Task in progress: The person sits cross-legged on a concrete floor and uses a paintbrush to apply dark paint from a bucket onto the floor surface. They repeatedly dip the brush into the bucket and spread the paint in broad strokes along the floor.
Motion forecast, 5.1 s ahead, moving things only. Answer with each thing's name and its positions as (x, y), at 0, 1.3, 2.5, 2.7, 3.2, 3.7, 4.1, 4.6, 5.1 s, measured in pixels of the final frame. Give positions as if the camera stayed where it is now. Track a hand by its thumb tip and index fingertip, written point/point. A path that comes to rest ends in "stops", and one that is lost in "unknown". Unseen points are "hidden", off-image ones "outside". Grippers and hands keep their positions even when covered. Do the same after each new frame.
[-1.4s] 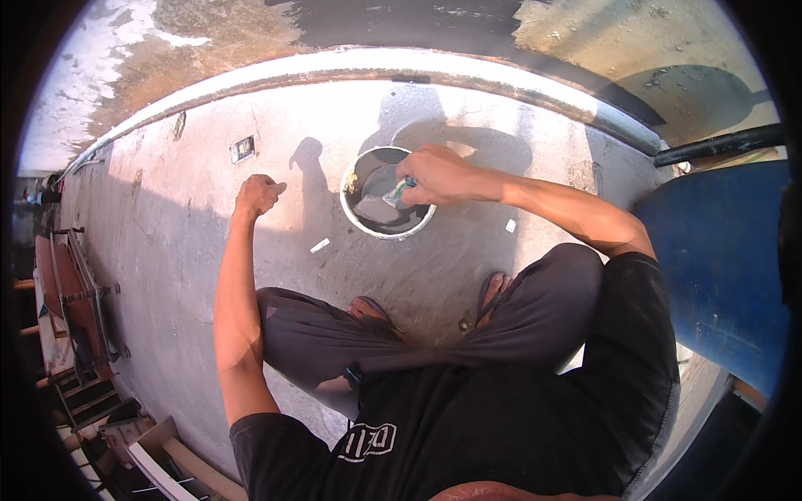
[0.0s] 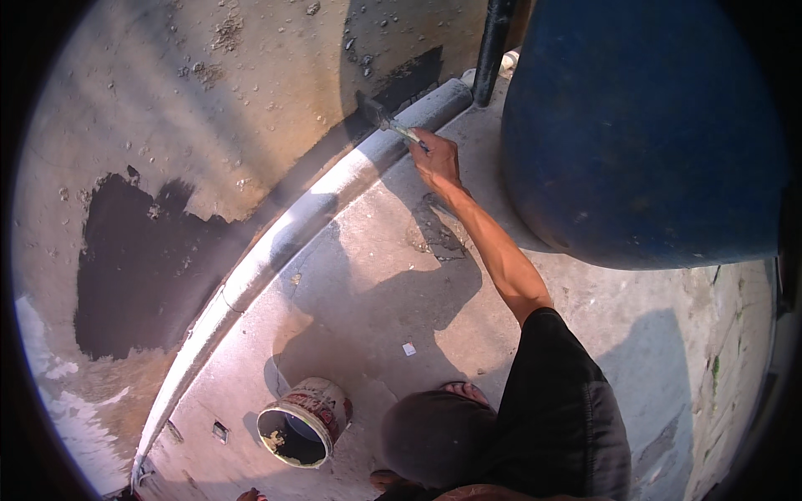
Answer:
paintbrush with pale green handle: (391, 124) (435, 96) (314, 160) (258, 221) (369, 140) (228, 269) (355, 142) (232, 282) (402, 125)
right hand: (412, 139)/(411, 129) (437, 111)/(442, 102) (305, 186)/(315, 182) (273, 247)/(277, 241) (367, 165)/(374, 162) (250, 281)/(252, 276) (361, 160)/(367, 154) (257, 280)/(256, 274) (406, 143)/(412, 136)

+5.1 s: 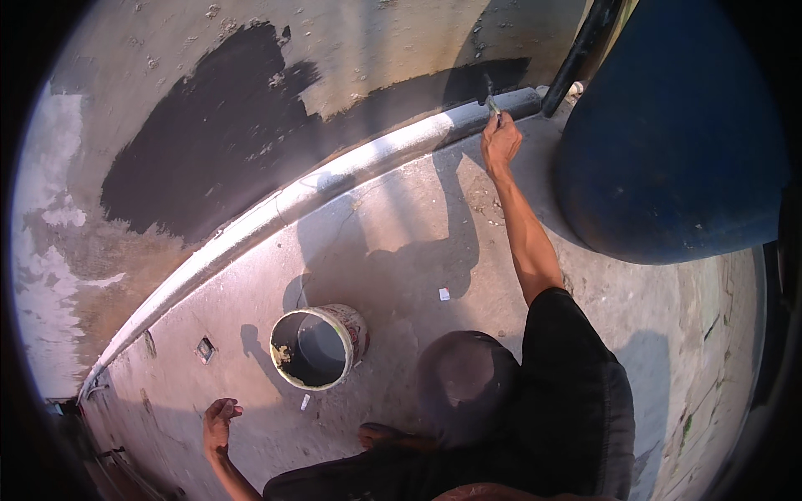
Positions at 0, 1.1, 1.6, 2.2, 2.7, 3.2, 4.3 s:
paintbrush with pale green handle: (491, 101) (306, 341) (287, 334) (316, 358) (295, 344) (311, 362) (288, 330)
left hand: (230, 402)/(234, 404) (252, 371)/(251, 373) stops
right hand: (491, 115)/(495, 113) (310, 331)/(317, 323) (308, 329)/(308, 327) (323, 348)/(331, 344) (308, 345)/(313, 336) (320, 351)/(328, 337) (311, 326)/(314, 314)

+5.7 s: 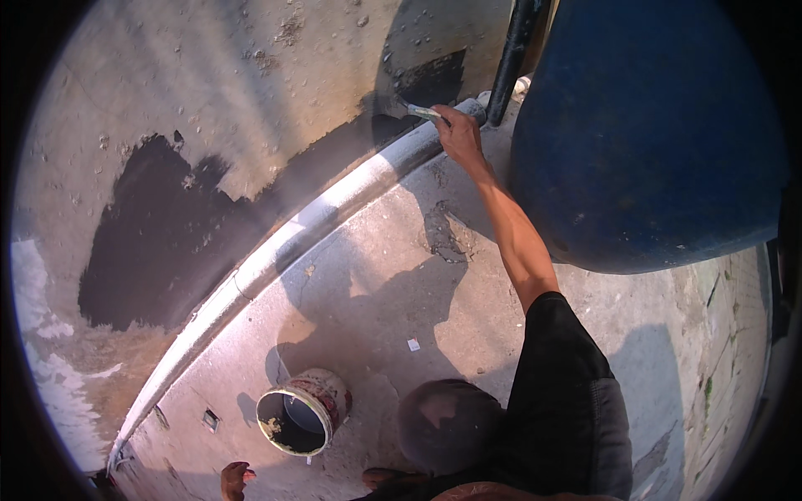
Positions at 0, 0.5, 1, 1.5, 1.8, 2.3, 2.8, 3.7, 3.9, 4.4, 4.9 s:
paintbrush with pale green handle: (420, 111) (466, 85) (359, 153) (405, 106) (290, 183) (377, 118) (261, 215) (248, 218) (230, 254) (256, 227) (278, 427)
left hand: (241, 467)/(244, 465) (253, 490)/(248, 475) (248, 477)/(247, 469) (245, 474)/(249, 470) (246, 478)/(249, 469) (247, 472)/(251, 468) (249, 472)/(253, 467) (251, 471)/(255, 466) (251, 473)/(256, 468) (259, 465)/(263, 463) (271, 461)/(268, 459)
right hand: (440, 118)/(438, 106) (461, 95)/(464, 95) (387, 163)/(384, 152) (398, 129)/(405, 131) (298, 218)/(301, 204) (403, 130)/(405, 120) (279, 240)/(280, 230) (253, 252)/(259, 243) (260, 257)/(259, 246) (290, 224)/(289, 215) (278, 419)/(280, 410)

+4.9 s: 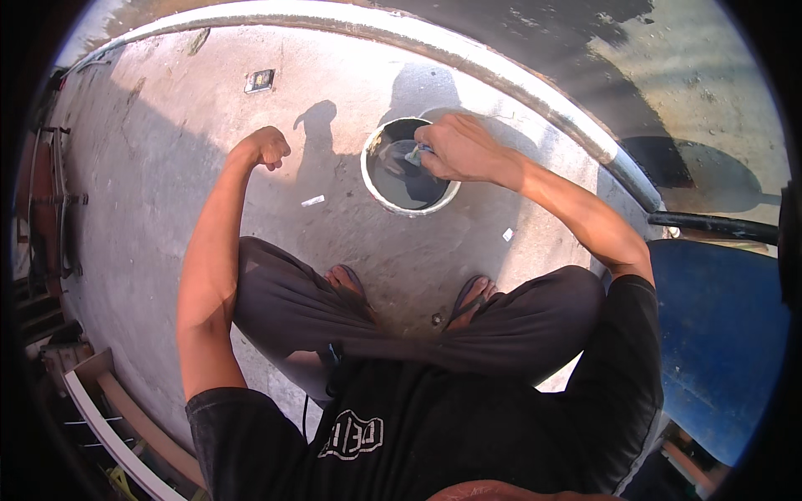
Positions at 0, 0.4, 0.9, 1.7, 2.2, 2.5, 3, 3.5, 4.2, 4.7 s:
paintbrush with pale green handle: (412, 154) (420, 153) (437, 136) (427, 132) (419, 176) (434, 141) (422, 177) (480, 123) (696, 208) (662, 161)
left hand: (279, 164)/(276, 160) (277, 161)/(273, 162) (279, 155)/(276, 160) (286, 161)/(280, 154) (285, 152)/(283, 153) (286, 147)/(284, 150) (286, 148)/(283, 151) (277, 151)/(274, 151) (234, 150)/(233, 155) (239, 150)/(239, 156)
right hand: (433, 151)/(441, 148) (436, 153)/(445, 151) (460, 154)/(465, 150) (456, 145)/(454, 139) (440, 178)/(453, 171) (443, 153)/(452, 151) (441, 176)/(451, 172) (502, 146)/(503, 140) (687, 211)/(688, 213) (662, 187)/(667, 180)

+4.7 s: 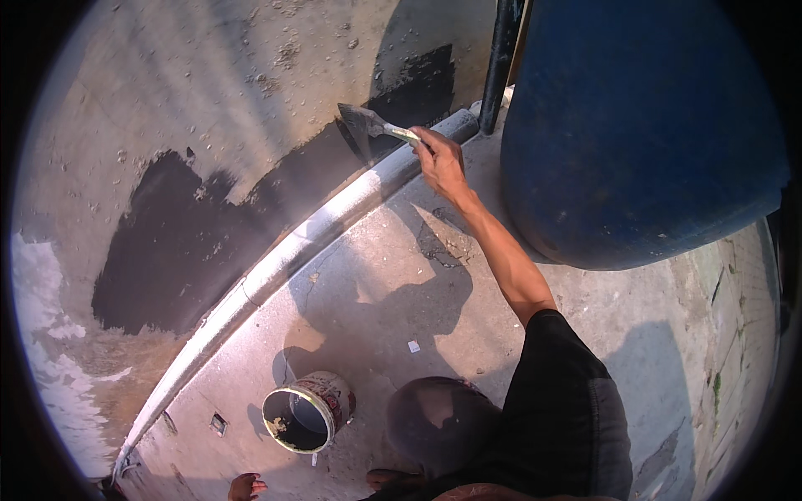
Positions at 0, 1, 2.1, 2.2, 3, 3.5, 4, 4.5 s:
paintbrush with pale green handle: (388, 129) (358, 141) (365, 125) (372, 119) (302, 164) (241, 222) (362, 117) (323, 152)
right hand: (421, 137)/(416, 125) (388, 145)/(386, 133) (387, 134)/(386, 124) (389, 133)/(389, 124) (332, 166)/(332, 155) (249, 247)/(254, 241) (388, 124)/(389, 112) (326, 172)/(333, 173)

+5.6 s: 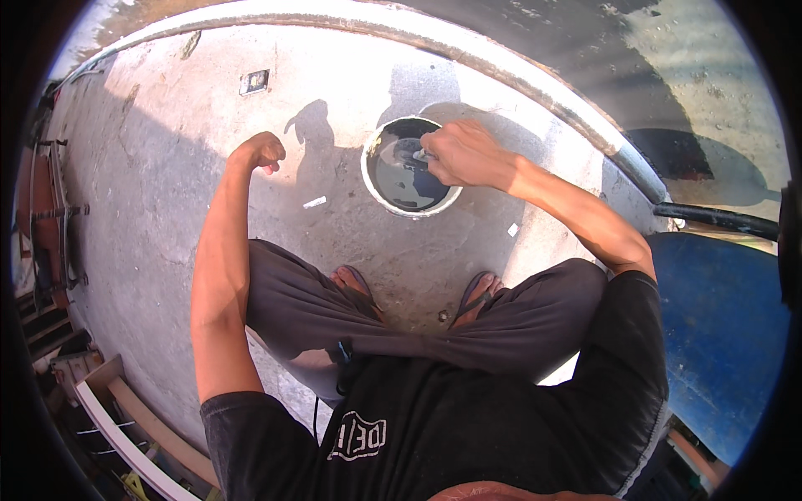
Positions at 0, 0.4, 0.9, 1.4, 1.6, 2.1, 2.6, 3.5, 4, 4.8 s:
paintbrush with pale green handle: (419, 154) (421, 140) (422, 177) (430, 134) (438, 133) (428, 158) (437, 142) (681, 164) (713, 184) (714, 201)
left hand: (275, 160)/(272, 163) (282, 158)/(275, 159) (282, 158)/(276, 158) (283, 157)/(280, 160) (283, 156)/(282, 161) (283, 159)/(279, 161) (282, 157)/(280, 162) (265, 149)/(268, 151) (248, 155)/(250, 160) (256, 152)/(257, 157)
right hand: (438, 158)/(448, 155) (442, 157)/(447, 152) (440, 170)/(445, 172) (457, 150)/(456, 146) (458, 150)/(464, 146) (447, 163)/(451, 156) (457, 155)/(466, 151) (681, 183)/(680, 177) (706, 184)/(704, 186) (708, 203)/(709, 205)

